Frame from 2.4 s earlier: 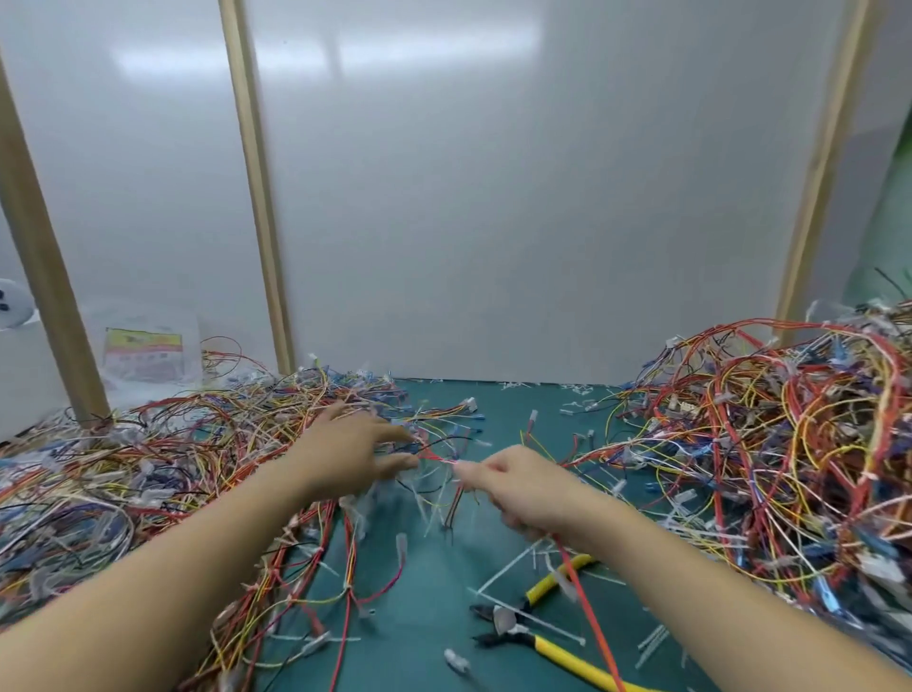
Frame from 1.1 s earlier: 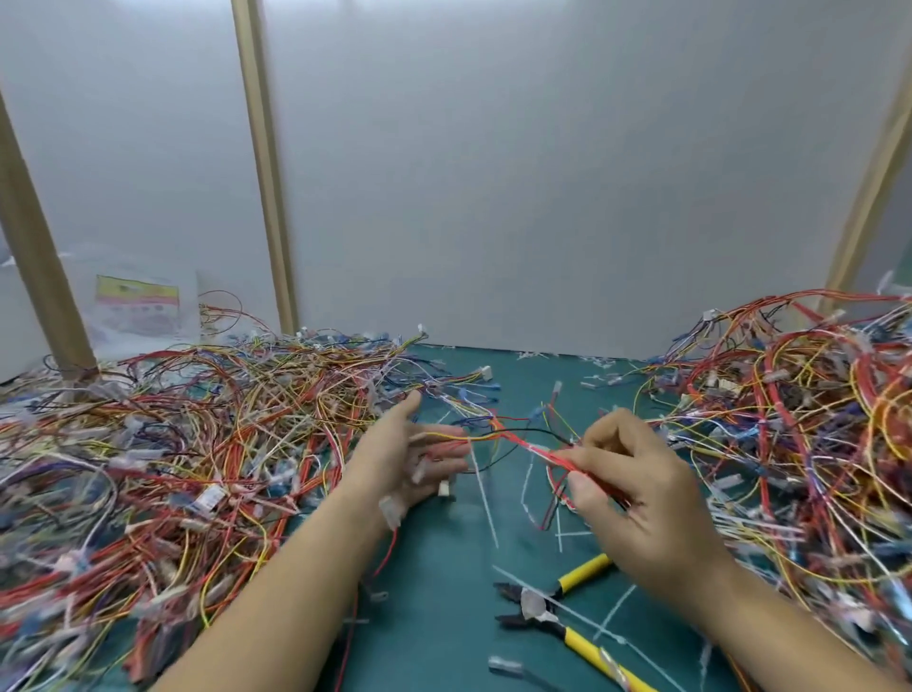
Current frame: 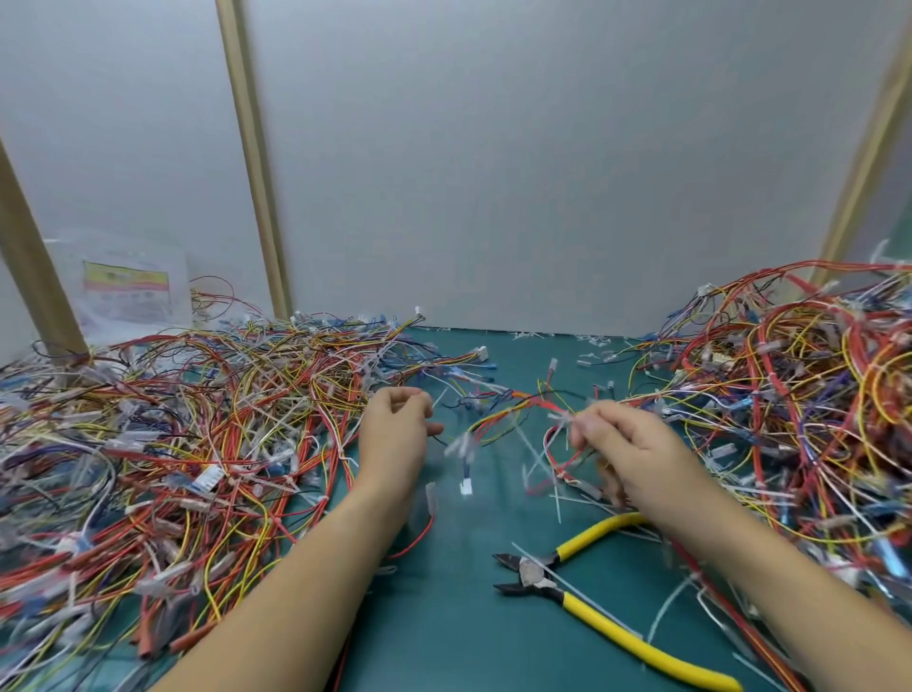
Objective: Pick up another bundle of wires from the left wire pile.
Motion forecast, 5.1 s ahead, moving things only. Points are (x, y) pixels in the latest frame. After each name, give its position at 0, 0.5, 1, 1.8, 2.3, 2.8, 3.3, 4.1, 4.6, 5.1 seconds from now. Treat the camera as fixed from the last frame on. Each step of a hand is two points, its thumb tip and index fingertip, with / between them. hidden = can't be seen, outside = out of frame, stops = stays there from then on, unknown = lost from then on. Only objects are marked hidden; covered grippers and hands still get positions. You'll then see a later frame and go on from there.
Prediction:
red and multicolored wire bundle: (567, 421) (622, 405) (657, 406) (637, 410) (617, 385) (671, 358) (695, 373) (833, 11) (634, 322) (580, 353)
left hand: (418, 397)/(424, 392) (409, 377)/(415, 367) (418, 378)/(405, 336) (276, 277)/(278, 304) (545, 395)/(531, 368) (525, 400)/(524, 429) (457, 271)/(472, 285) (471, 42)/(495, 28) (660, 441)/(646, 434) (598, 366)/(604, 390)
right hand: (579, 416)/(576, 451) (645, 362)/(636, 395) (688, 350)/(705, 391) (651, 388)/(636, 414) (614, 336)/(592, 354) (713, 310)/(698, 317) (772, 355)/(727, 385) outside (584, 184)/(561, 200) (634, 391)/(615, 421)

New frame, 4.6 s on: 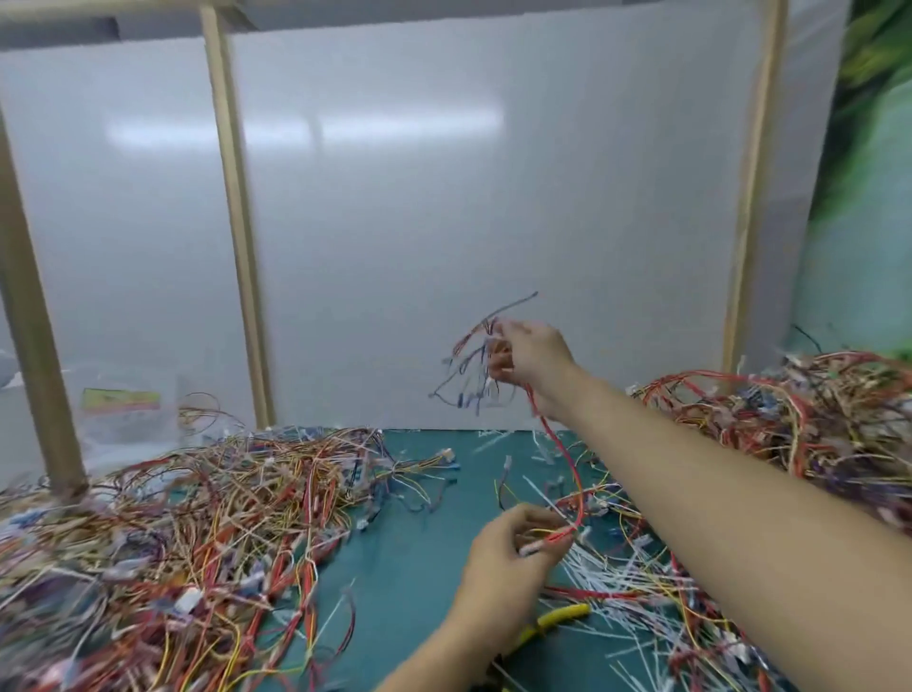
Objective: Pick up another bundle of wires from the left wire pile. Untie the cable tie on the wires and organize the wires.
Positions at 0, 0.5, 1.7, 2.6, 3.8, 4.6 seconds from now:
red and multicolored wire bundle: (549, 435) (500, 468) (520, 539) (521, 545) (506, 533) (523, 578)
left hand: (574, 537)/(565, 531) (511, 479)/(522, 497) (516, 528)/(527, 553) (531, 561)/(523, 576) (518, 530)/(533, 534) (545, 559)/(540, 579)
right hand: (504, 327)/(489, 339) (546, 496)/(535, 522) (536, 542)/(529, 563) (548, 545)/(596, 582) (560, 517)/(552, 538) (533, 563)/(548, 596)

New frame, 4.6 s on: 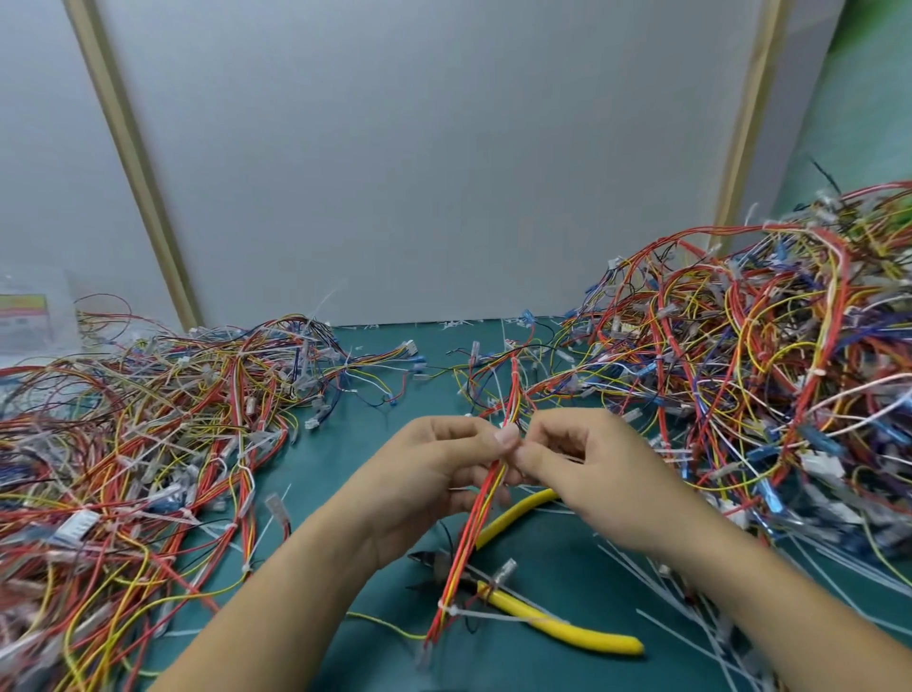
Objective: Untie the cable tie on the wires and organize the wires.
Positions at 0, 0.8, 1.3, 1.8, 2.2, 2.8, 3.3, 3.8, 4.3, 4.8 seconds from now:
red and multicolored wire bundle: (499, 464) (492, 465) (491, 490) (468, 479) (500, 479) (495, 475) (495, 489) (498, 493) (502, 488) (480, 479)
left hand: (527, 440)/(520, 464) (506, 459)/(507, 479) (474, 387)/(469, 432) (479, 431)/(488, 456) (503, 435)/(508, 461) (499, 438)/(499, 463) (510, 467)/(490, 483) (507, 460)/(496, 483) (515, 440)/(495, 481) (494, 446)/(498, 464)
right hand: (510, 447)/(529, 481) (523, 444)/(554, 480) (514, 502)/(556, 516) (502, 476)/(515, 519) (537, 402)/(523, 417) (511, 450)/(527, 467) (506, 461)/(524, 476) (518, 457)/(554, 489) (519, 465)/(557, 494) (497, 463)/(516, 487)

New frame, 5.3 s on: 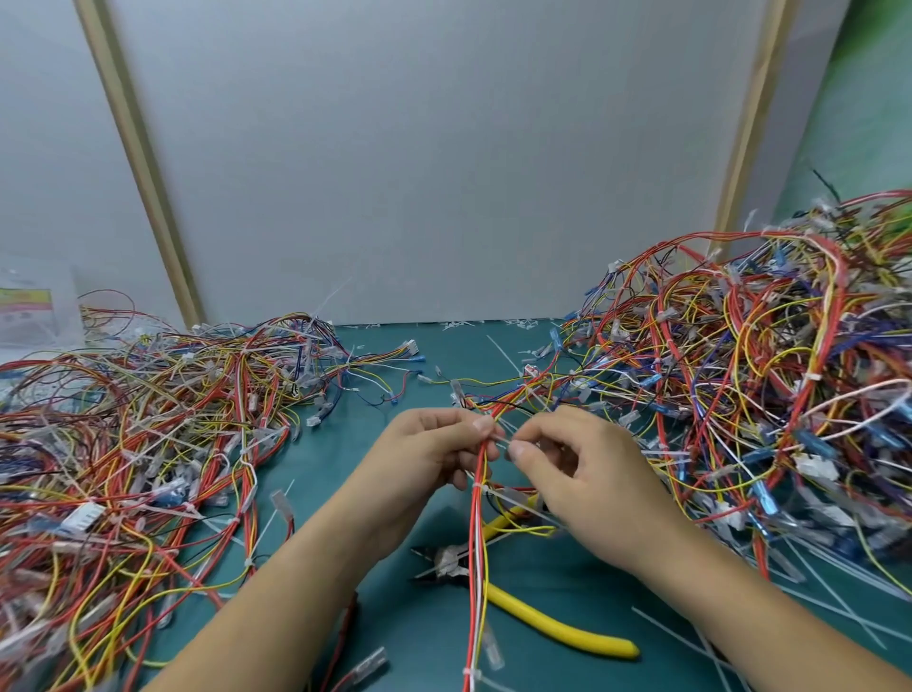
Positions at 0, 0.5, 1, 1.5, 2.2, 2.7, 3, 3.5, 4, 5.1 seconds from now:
red and multicolored wire bundle: (480, 471) (479, 478) (482, 482) (500, 482) (466, 502) (479, 474) (470, 475) (464, 471) (466, 471) (485, 470)
left hand: (492, 425)/(505, 441) (511, 428)/(507, 456) (503, 457)/(491, 481) (483, 388)/(458, 436) (500, 459)/(499, 468) (501, 422)/(501, 450) (504, 436)/(494, 465) (491, 442)/(506, 460) (506, 435)/(511, 458) (444, 403)/(444, 422)
right hand: (512, 444)/(513, 459) (513, 450)/(514, 477) (510, 451)/(552, 485) (515, 472)/(558, 497) (487, 496)/(533, 519) (517, 437)/(519, 455) (513, 444)/(527, 461) (507, 452)/(552, 487) (516, 450)/(560, 486) (543, 412)/(552, 433)

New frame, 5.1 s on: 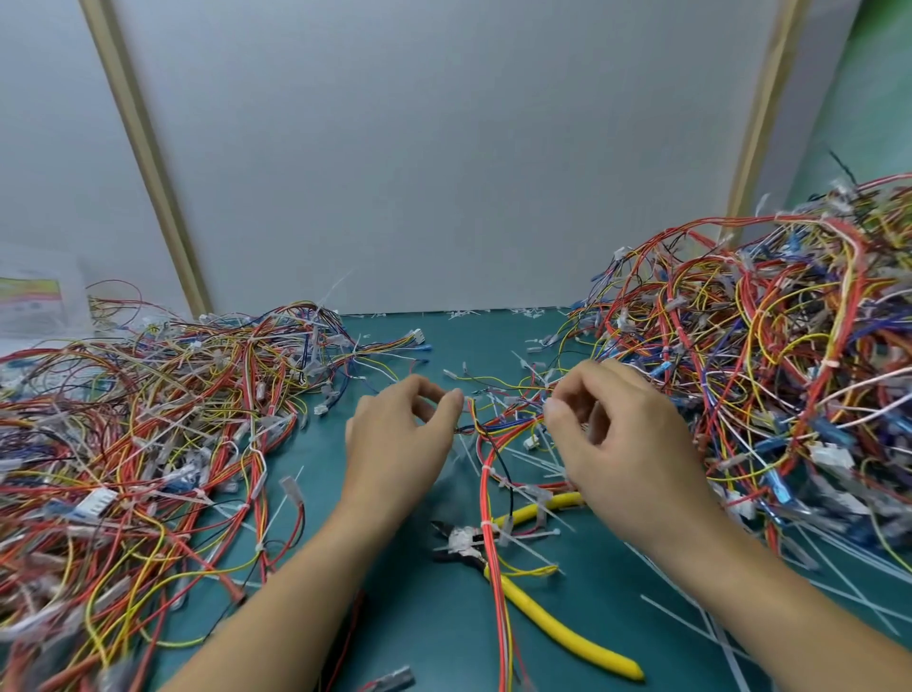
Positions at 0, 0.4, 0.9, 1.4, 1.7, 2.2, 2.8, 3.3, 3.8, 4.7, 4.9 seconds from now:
red and multicolored wire bundle: (492, 457) (497, 461) (545, 472) (562, 474) (569, 477) (545, 484) (534, 481) (538, 479) (540, 468) (533, 462) (532, 469)
left hand: (450, 390)/(450, 409) (468, 413)/(468, 421) (514, 459)/(513, 465) (521, 448)/(506, 470) (520, 455)/(503, 475) (479, 388)/(476, 414) (474, 417)/(501, 430) (472, 399)/(472, 406) (500, 408)/(479, 431) (511, 406)/(505, 417) (505, 405)/(497, 440)
right hand: (550, 399)/(559, 419) (515, 440)/(495, 425) (516, 422)/(520, 439) (524, 439)/(538, 459) (523, 442)/(540, 461) (495, 467)/(510, 475) (572, 378)/(552, 389) (575, 415)/(576, 446) (570, 388)/(556, 398) (507, 386)/(518, 358) (508, 390)/(510, 362)

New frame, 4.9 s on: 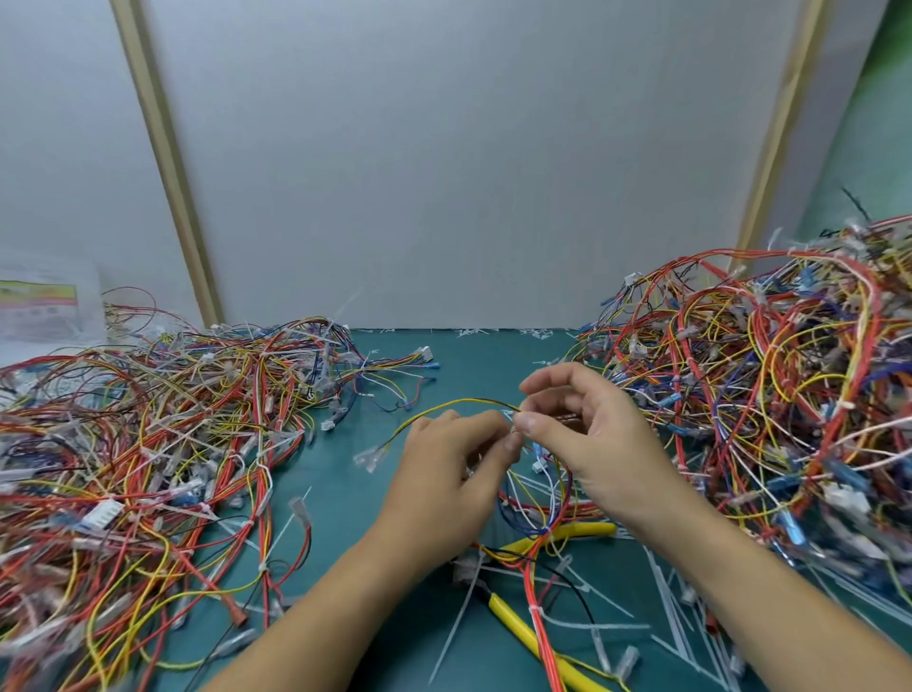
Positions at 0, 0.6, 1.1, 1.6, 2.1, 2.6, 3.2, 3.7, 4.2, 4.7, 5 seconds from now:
red and multicolored wire bundle: (542, 499) (546, 499) (536, 489) (535, 472) (536, 472) (537, 464) (527, 467) (555, 443) (572, 465) (604, 466) (602, 470)
left hand: (516, 433)/(506, 468) (482, 412)/(494, 441) (511, 455)/(505, 465) (486, 430)/(491, 428) (460, 424)/(449, 443) (533, 473)/(515, 474) (545, 497)/(513, 463) (550, 480)/(570, 472) (466, 384)/(528, 451) (484, 401)/(494, 400) (472, 391)/(475, 393)
right hand: (518, 417)/(522, 389) (548, 391)/(555, 369) (600, 370)/(599, 349) (618, 358)/(621, 338) (622, 360)/(625, 339) (605, 345)/(604, 323) (606, 366)/(593, 358) (516, 405)/(530, 450) (523, 418)/(496, 440) (566, 390)/(557, 424) (577, 377)/(558, 404)

